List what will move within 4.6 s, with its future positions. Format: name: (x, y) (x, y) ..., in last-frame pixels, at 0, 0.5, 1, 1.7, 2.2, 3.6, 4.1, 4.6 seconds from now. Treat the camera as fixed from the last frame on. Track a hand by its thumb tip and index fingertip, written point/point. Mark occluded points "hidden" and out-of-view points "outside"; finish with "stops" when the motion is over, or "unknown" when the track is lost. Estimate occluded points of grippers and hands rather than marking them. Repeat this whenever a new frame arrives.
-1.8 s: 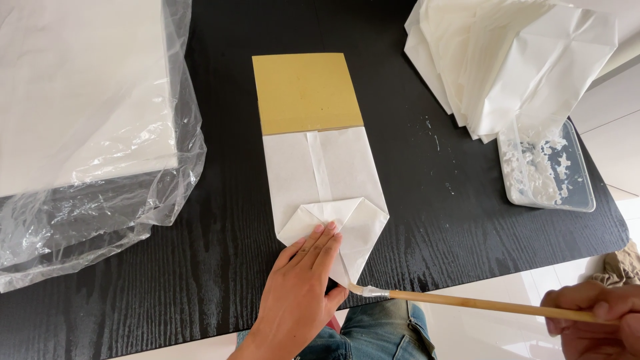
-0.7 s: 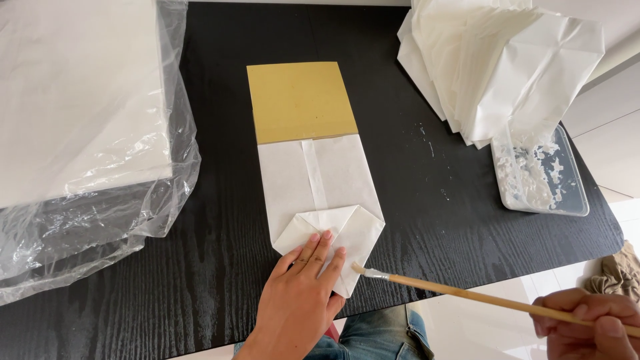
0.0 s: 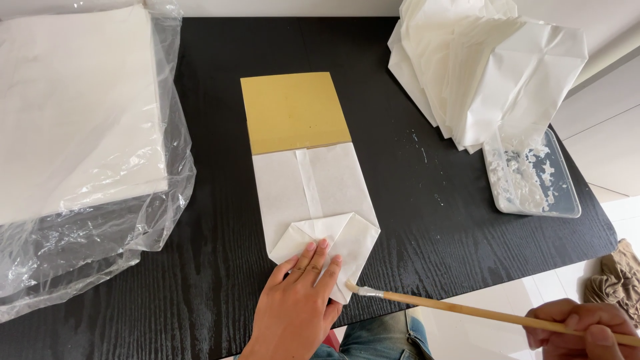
wooden-handled glue brush: (500, 316) (504, 312) (511, 319) (505, 313) (489, 300) (483, 291) (473, 274) (490, 283)
left hand: (336, 297)/(339, 259) (338, 298)/(337, 255) (335, 298)/(329, 241) stops
right hand: (594, 325)/(568, 325) (596, 322)/(572, 326) outside/(613, 338) (619, 318)/(589, 321) (568, 298)/(550, 303) (572, 291)/(550, 297) (558, 259)/(548, 270) (555, 279)/(576, 293)

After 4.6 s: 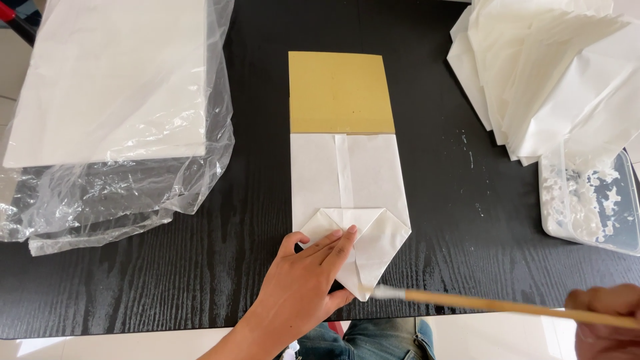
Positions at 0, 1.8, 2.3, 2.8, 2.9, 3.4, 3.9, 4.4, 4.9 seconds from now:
wooden-handled glue brush: (525, 309) outside outside (628, 293) (599, 283) (508, 272) (513, 273) (514, 293) (515, 296)
right hand: (607, 321)/(629, 340) outside outside outside outside (621, 255)/(577, 271) (621, 254)/(600, 274) outside/(612, 299) outside/(609, 303)

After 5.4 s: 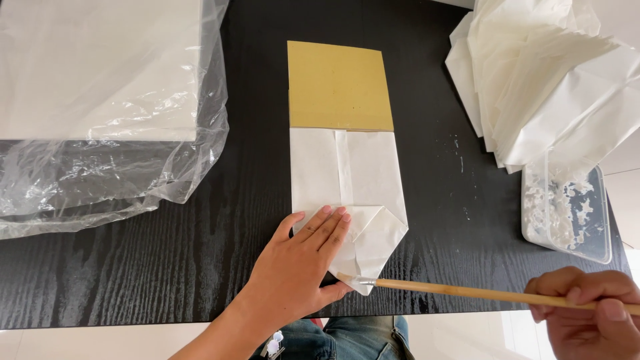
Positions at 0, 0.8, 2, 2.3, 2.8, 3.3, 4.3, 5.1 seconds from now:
wooden-handled glue brush: (495, 295) (500, 289) (508, 290) (509, 289) (505, 280) (506, 274) (498, 258) (504, 269)
left hand: (350, 286)/(347, 217) (353, 283)/(346, 218) (352, 284)/(348, 217) (350, 285)/(349, 220) (348, 283)/(360, 232) (348, 280)/(360, 240) stops
right hand: (605, 297)/(572, 300) (629, 296)/(588, 297) (632, 298)/(593, 303) outside/(604, 307) (576, 285)/(562, 283) (613, 273)/(589, 278) (581, 258)/(559, 258) (598, 270)/(577, 269)

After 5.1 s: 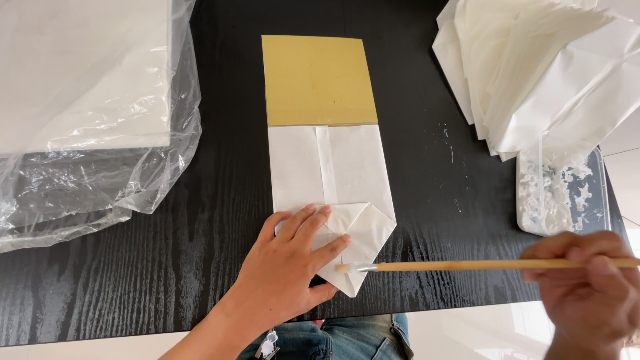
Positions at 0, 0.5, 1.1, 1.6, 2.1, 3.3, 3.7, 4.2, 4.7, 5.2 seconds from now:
wooden-handled glue brush: (495, 264) (497, 262) (500, 294) (491, 277) (499, 302) (483, 291) (499, 309) (481, 316) outside outside
left hand: (333, 282)/(344, 239) (337, 283)/(345, 239) (335, 286)/(344, 239) (334, 282)/(344, 239) (333, 285)/(343, 239) (335, 284)/(343, 239) (333, 283)/(344, 238) (338, 286)/(342, 238) (338, 262)/(344, 237) (342, 245)/(335, 177)
right hand: (592, 263)/(570, 262) (601, 255)/(578, 258) (591, 298)/(572, 300) (580, 278)/(558, 282) (630, 294)/(600, 299) (576, 284)/(554, 288) (589, 301)/(568, 303) (560, 308)/(541, 312) outside (635, 303)/(616, 275)

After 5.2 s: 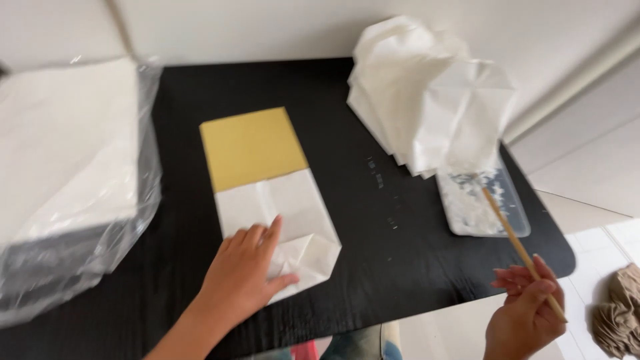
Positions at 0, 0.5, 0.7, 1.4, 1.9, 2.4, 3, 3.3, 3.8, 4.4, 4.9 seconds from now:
wooden-handled glue brush: (518, 245) (504, 235) stops
white folded paper bag: (277, 233) (273, 232) (270, 235) (254, 273) (252, 275) (252, 273) (261, 283) (260, 277) (255, 272) stops
yellow cardboard template: (253, 149) (253, 149) (253, 149) (260, 171) (264, 174) (271, 162) (263, 174) (261, 172) (261, 172) (261, 172) (272, 171)
left hand: (296, 280)/(279, 220) (292, 267)/(293, 246) (265, 270)/(280, 275) (285, 322)/(262, 273) (310, 313)/(241, 263) (312, 312)/(239, 260) (294, 312)/(210, 266) (288, 340)/(203, 294) (288, 330)/(196, 298) (280, 333)/(196, 301) outside/(258, 335)
right hand: (552, 280)/(534, 259) (493, 292)/(522, 298) (409, 331)/(435, 336) (296, 352)/(290, 315) (296, 170)/(305, 153) (277, 123)/(300, 130) (285, 159)/(301, 156) (276, 190)/(295, 210) (259, 209)/(258, 213) (253, 208)/(269, 210) (277, 161)/(300, 143)

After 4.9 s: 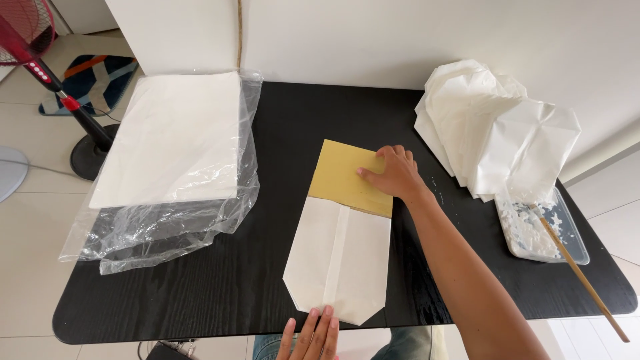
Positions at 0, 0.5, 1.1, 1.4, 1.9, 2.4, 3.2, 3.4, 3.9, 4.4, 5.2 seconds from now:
white folded paper bag: (339, 262) (342, 262) (338, 299) (341, 296) (347, 263) (374, 273) (369, 305) hidden hidden hidden (562, 107)
yellow cardboard template: (355, 178) (359, 179) (353, 235) (354, 237) (387, 201) (410, 210) (407, 222) (414, 209) (398, 196) (351, 243) (365, 238)
left hand: (343, 356)/(336, 317) (347, 325)/(340, 308) (317, 335)/(326, 321) (337, 310)/(274, 270) (361, 288)/(340, 277) (392, 294)/(365, 319) (387, 318)/(375, 340) unknown
right hand: (359, 170)/(376, 158) (360, 156)/(380, 150) (380, 220)/(379, 222) (348, 199)/(371, 179) (425, 136)/(442, 169) (446, 132)/(452, 172) (442, 134)/(451, 174) (462, 131)/(451, 171) (464, 131)/(453, 170) (379, 191)/(386, 181) (355, 200)/(354, 165)

